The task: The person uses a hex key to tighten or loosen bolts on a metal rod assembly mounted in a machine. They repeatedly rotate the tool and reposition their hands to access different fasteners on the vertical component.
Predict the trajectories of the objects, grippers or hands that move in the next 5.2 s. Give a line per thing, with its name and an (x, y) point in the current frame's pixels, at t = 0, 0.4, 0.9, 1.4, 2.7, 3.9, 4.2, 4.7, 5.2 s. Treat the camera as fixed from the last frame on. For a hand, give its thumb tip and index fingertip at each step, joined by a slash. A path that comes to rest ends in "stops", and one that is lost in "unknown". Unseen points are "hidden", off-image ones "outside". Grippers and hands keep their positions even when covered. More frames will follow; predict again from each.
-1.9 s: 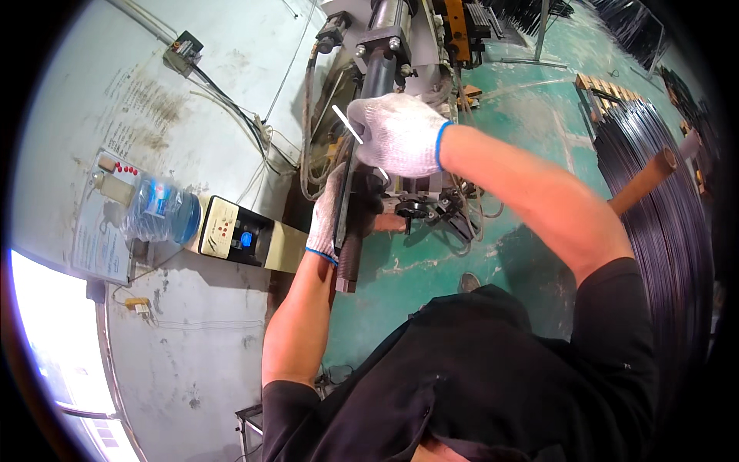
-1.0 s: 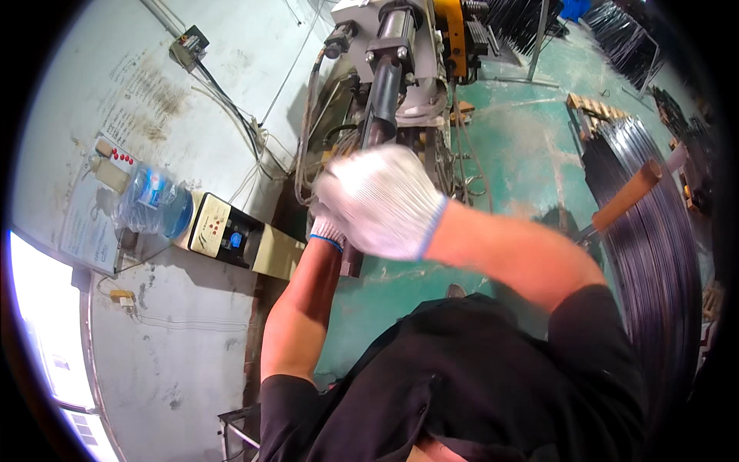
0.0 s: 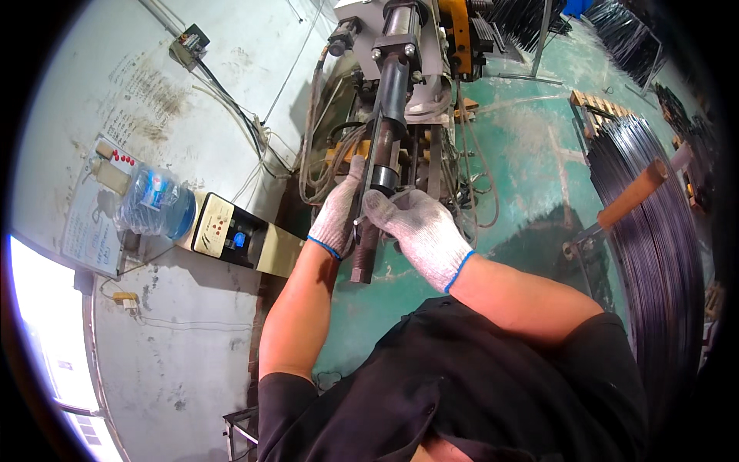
silver L-shaped hex key: (393, 199) (381, 197) (408, 220) (435, 186) (382, 134) (363, 197) (375, 205) (394, 218) (423, 229)
left hand: (351, 159)/(382, 180) (362, 158)/(385, 160) (374, 158)/(396, 165) (346, 158)/(377, 165) (367, 168)/(383, 167) (365, 159)/(382, 163) (370, 158)/(391, 155) (366, 154)/(390, 161) (381, 180)/(381, 158)
right hand: (358, 201)/(385, 215) (341, 208)/(356, 225) (388, 259)/(388, 214) (459, 195)/(452, 185) (388, 139)/(401, 130) (339, 195)/(357, 204) (325, 199)/(343, 206) (368, 253)/(370, 231) (415, 278)/(411, 247)

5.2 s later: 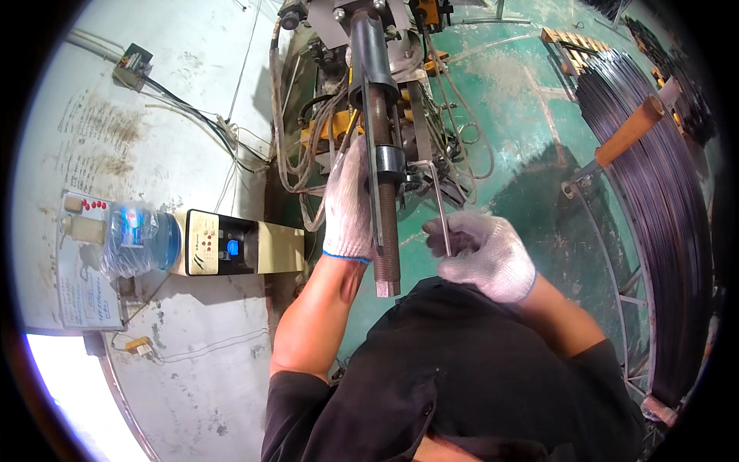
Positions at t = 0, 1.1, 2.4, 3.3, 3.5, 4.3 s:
silver L-shaped hex key: (441, 208) (425, 138) (424, 208) (435, 203) (444, 187) (426, 138)
left hand: (379, 159)/(371, 132) (360, 149)/(380, 153) (378, 161)/(378, 142) (368, 157)/(365, 136) (380, 156)/(374, 140) (358, 154)/(363, 150)
right hand: (444, 268)/(430, 230) (414, 112)/(427, 112) (397, 283)/(404, 222) (429, 257)/(415, 182) (458, 214)/(420, 187) (429, 122)/(429, 138)

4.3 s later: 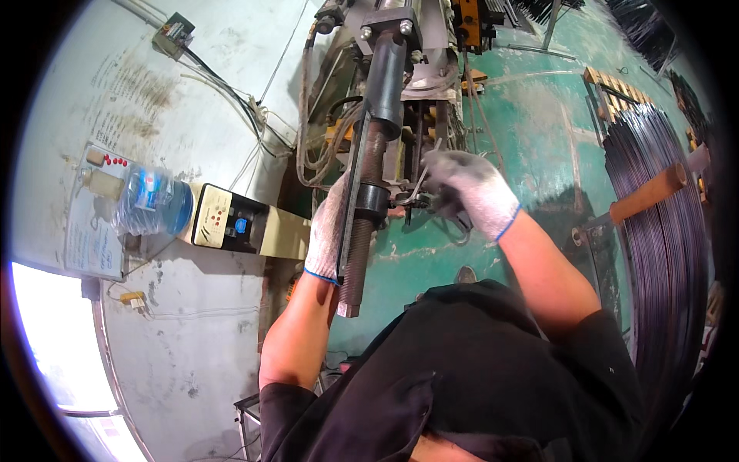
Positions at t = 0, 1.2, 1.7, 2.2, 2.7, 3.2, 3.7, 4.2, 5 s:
silver L-shaped hex key: (424, 173) (378, 241) (372, 224) (419, 243) (427, 176) (422, 186) (350, 164) (392, 253) (401, 234)
left hand: (356, 178)/(365, 172) (357, 176)/(376, 175) (351, 167)/(381, 170) (348, 168)/(376, 172) (339, 171)/(373, 185) (345, 171)/(373, 175) (361, 174)/(376, 167) (352, 180)/(366, 173) (349, 164)/(379, 170)
right hand: (428, 160)/(429, 173) (382, 256)/(405, 213) (344, 226)/(349, 246) (403, 279)/(394, 230) (445, 167)/(432, 160) (418, 169)/(427, 172) (385, 196)/(373, 186) (406, 237)/(406, 219) (366, 254)/(380, 230)

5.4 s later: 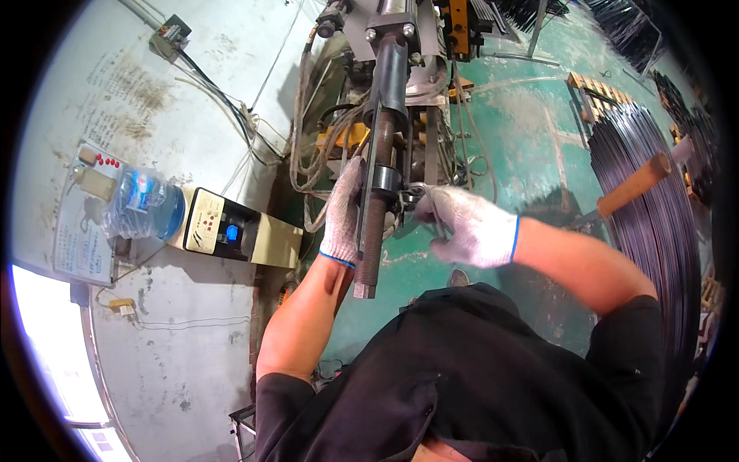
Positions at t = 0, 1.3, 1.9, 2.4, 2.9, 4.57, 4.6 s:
silver L-shaped hex key: (436, 216) (357, 141) (390, 216) (377, 220) (432, 222) (405, 232) (409, 227)
left hand: (348, 162)/(378, 167) (363, 164)/(385, 171) (358, 162)/(382, 165) (356, 155)/(386, 153) (360, 161)/(375, 164) (372, 173)/(384, 166) (368, 172)/(382, 166)
right hand: (440, 243)/(427, 215) (398, 169)/(404, 159) (422, 186)/(425, 203) (365, 216)/(365, 238) (431, 276)/(434, 257) (419, 277)/(421, 233) (418, 279)/(427, 231)

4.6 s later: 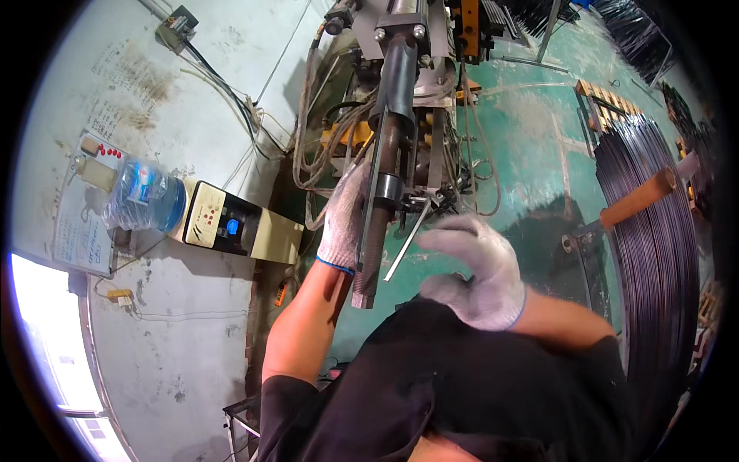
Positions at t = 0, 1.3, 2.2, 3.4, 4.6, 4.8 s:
silver L-shaped hex key: (410, 238) (410, 238) (419, 237) (416, 239) (405, 133) (344, 199)
left hand: (371, 176)/(385, 170) (364, 175)/(378, 168) (381, 186)/(375, 170) (360, 161)/(386, 163) (369, 165)/(388, 167) (364, 171)/(380, 164)
right hand: (417, 290)/(429, 243) (465, 143)/(462, 139) (435, 289)/(415, 274) (396, 283)/(409, 269) (404, 150)/(403, 137) (377, 202)/(373, 189)

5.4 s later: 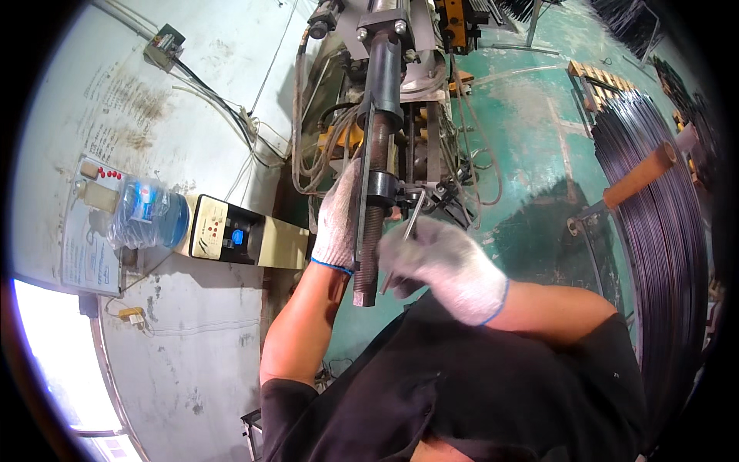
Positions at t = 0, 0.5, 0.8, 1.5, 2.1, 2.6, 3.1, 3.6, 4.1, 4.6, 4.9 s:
silver L-shaped hex key: (408, 231) (438, 208) (423, 153) (370, 134) (411, 239) (390, 222) (438, 200) (425, 141) (435, 176) (445, 216) (430, 157)
left hand: (374, 180)/(372, 169) (359, 171)/(371, 160) (351, 173)/(367, 177) (356, 168)/(369, 165) (383, 172)/(382, 169) (348, 160)/(386, 166) (361, 174)/(386, 176) (354, 165)/(381, 169) (362, 174)/(374, 164) (356, 166)/(373, 161) (357, 161)/(374, 155)
right hand: (384, 240)/(397, 259) (455, 243)/(451, 235) (436, 127)/(428, 127) (381, 153)/(384, 142) (408, 242)/(407, 264) (352, 263)/(369, 280) (466, 233)/(466, 231) (454, 99)/(472, 111) (358, 197)/(357, 183) (443, 243)/(455, 225) (431, 144)/(449, 121)

